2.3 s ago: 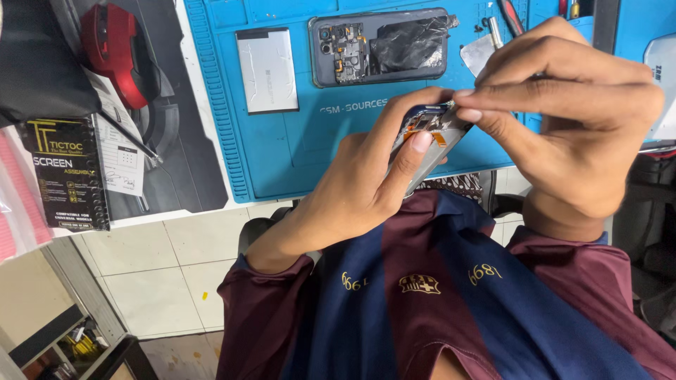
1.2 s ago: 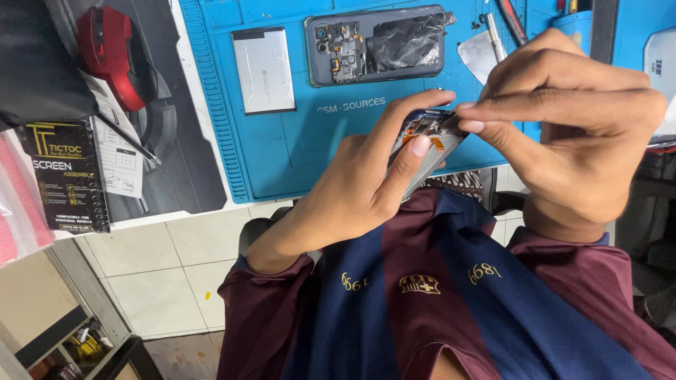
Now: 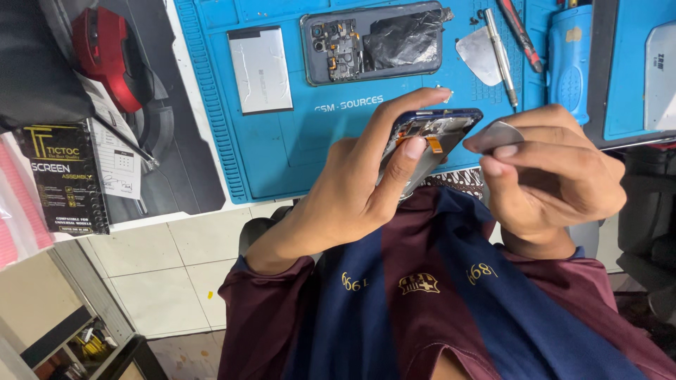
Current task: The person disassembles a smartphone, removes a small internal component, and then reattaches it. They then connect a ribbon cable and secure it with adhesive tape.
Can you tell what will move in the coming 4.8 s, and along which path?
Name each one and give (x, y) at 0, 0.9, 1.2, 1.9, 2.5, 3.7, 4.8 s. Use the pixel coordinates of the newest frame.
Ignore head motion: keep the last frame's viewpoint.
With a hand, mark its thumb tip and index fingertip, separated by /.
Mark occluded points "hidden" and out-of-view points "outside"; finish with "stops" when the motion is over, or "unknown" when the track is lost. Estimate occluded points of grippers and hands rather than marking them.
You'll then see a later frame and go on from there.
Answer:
opened smartphone frame with orange ribbon cables: (429, 150) (410, 165) stops
small thin metal pry pick: (494, 137) (450, 125) (448, 129) (442, 130) (439, 133) (438, 132) (434, 129)
left hand: (415, 138)/(428, 95) (426, 144)/(423, 92) (424, 140)/(415, 83) (430, 144)/(423, 87) (423, 146)/(412, 87) (422, 144)/(414, 84) (421, 141)/(409, 81)
right hand: (490, 146)/(516, 144) (471, 135)/(466, 127) (460, 120)/(468, 124) (455, 134)/(445, 132) (439, 142)/(432, 141) (431, 140)/(429, 144) (428, 138)/(432, 141)

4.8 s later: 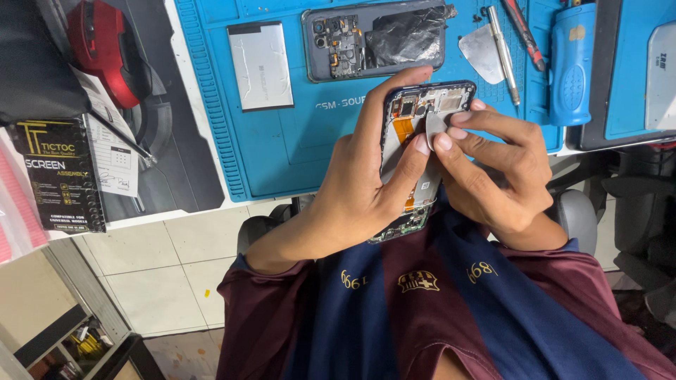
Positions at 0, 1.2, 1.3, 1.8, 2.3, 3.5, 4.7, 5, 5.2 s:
opened smartphone frame with orange ribbon cables: (416, 160) (413, 159) (412, 159) (412, 148) (415, 146) (421, 133) (425, 147) (411, 147) (415, 149)
small thin metal pry pick: (435, 128) (437, 123) (439, 124) (487, 75) (485, 81) hidden (480, 82) stops
left hand: (423, 139)/(412, 79) (431, 139)/(413, 79) (435, 141)/(413, 77) (421, 122)/(407, 66) (423, 122)/(411, 67) (431, 125)/(422, 72) (434, 129)/(437, 78) (431, 137)/(429, 71) (434, 149)/(427, 83)
right hand: (429, 136)/(434, 140) (436, 126)/(437, 128) (439, 129)/(449, 133) (480, 70)/(475, 56) (478, 94)/(483, 77) (447, 92)/(455, 90) (525, 60)/(527, 55) (481, 93)/(486, 68) (474, 91)/(479, 70)

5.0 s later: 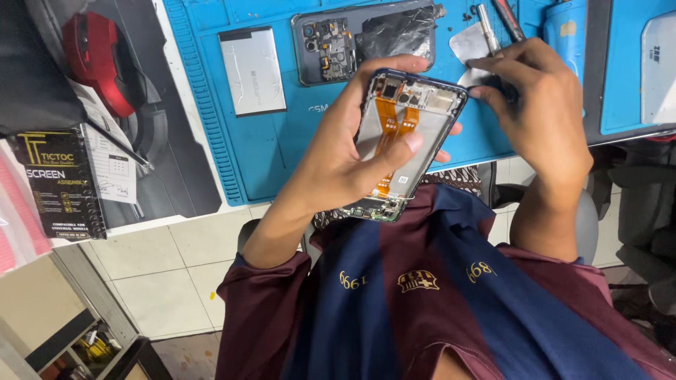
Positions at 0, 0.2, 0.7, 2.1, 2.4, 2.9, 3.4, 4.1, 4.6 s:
opened smartphone frame with orange ribbon cables: (404, 146) (406, 148) (420, 140) (434, 126) (435, 125) (431, 128) stops
small thin metal pry pick: (472, 78) (468, 78) hidden (455, 125) (451, 125) stops
left hand: (422, 135)/(419, 71) (425, 147)/(417, 83) (431, 153)/(416, 88) (435, 137)/(430, 93) (426, 135)/(427, 95) (435, 137)/(437, 94) stops
right hand: (475, 92)/(479, 66) (469, 89)/(473, 68) (541, 88)/(542, 84) (460, 118)/(471, 117) (456, 121)/(462, 121) (461, 123)/(459, 115) (471, 124)/(461, 111) stops

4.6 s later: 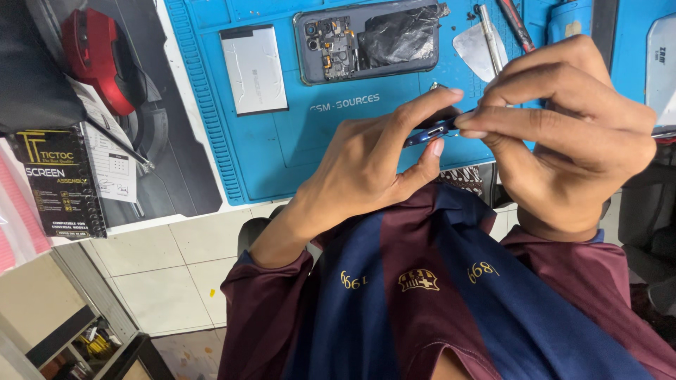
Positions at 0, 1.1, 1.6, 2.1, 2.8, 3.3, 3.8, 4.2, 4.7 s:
right hand: (481, 129)/(471, 112) (484, 122)/(472, 104) (485, 125)/(476, 110) (486, 128)/(478, 112) (479, 128)/(474, 105) (466, 113)/(472, 109) (467, 116)/(469, 104) (478, 121)/(471, 108) (479, 125)/(484, 118)

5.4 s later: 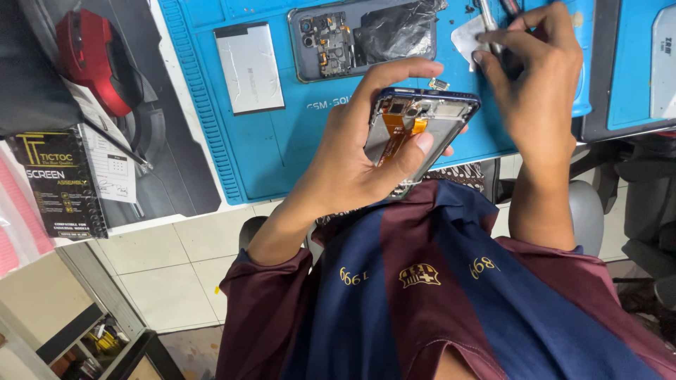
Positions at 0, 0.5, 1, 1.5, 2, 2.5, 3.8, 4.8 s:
opened smartphone frame with orange ribbon cables: (417, 137) (392, 133) (377, 145) (391, 162) (390, 135) (411, 135) (395, 136) (395, 136)
tiny black component: hidden hidden hidden (524, 135) (541, 129) (604, 116) (649, 184) (668, 193)
left hand: (431, 135)/(428, 76) (430, 136)/(422, 71) (431, 138)/(419, 75) (422, 126)/(421, 63) (404, 109)/(388, 47) (397, 101)/(394, 36) (421, 87)/(432, 79) (421, 81)/(427, 79)
right hand: (485, 59)/(489, 41) (438, 123)/(451, 99) (445, 111)/(450, 106) (523, 127)/(525, 123) (541, 131)/(538, 130) (600, 122)/(597, 114) (656, 178)/(638, 181) (663, 180)/(657, 190)

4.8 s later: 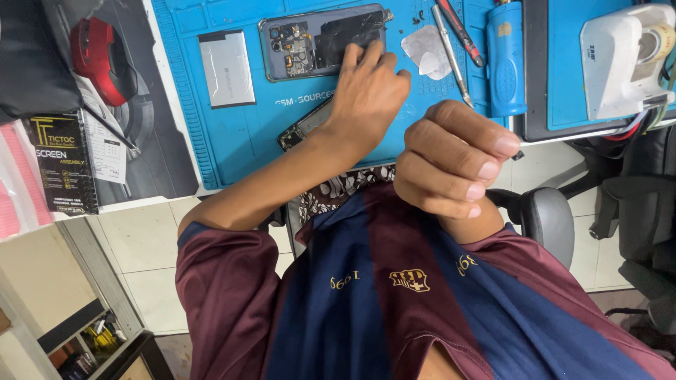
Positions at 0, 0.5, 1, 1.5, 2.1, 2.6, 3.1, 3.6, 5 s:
small green circuit board: hidden hidden (353, 58) (349, 73) (350, 77) (337, 70) (346, 76) (354, 82) (356, 100)
tiny black component: (519, 155) (460, 118) (415, 89) (379, 66) (371, 69) (374, 59) (357, 79) (364, 81) (370, 98)
left hand: (385, 94)/(390, 92) (396, 59)/(393, 48) (331, 56)/(351, 51) (330, 78)/(341, 64) (338, 80)/(339, 79) (333, 76)/(336, 62) (340, 86)/(334, 75) (346, 90)/(340, 82) (349, 104)/(333, 94)
right hand: (515, 145)/(510, 153) (433, 23)/(430, 24) (399, 56)/(403, 56) (387, 63)/(393, 58) (380, 70)/(383, 71) (382, 66)/(382, 58) (359, 87)/(368, 73) (365, 88)/(380, 64) (370, 103)/(386, 86)

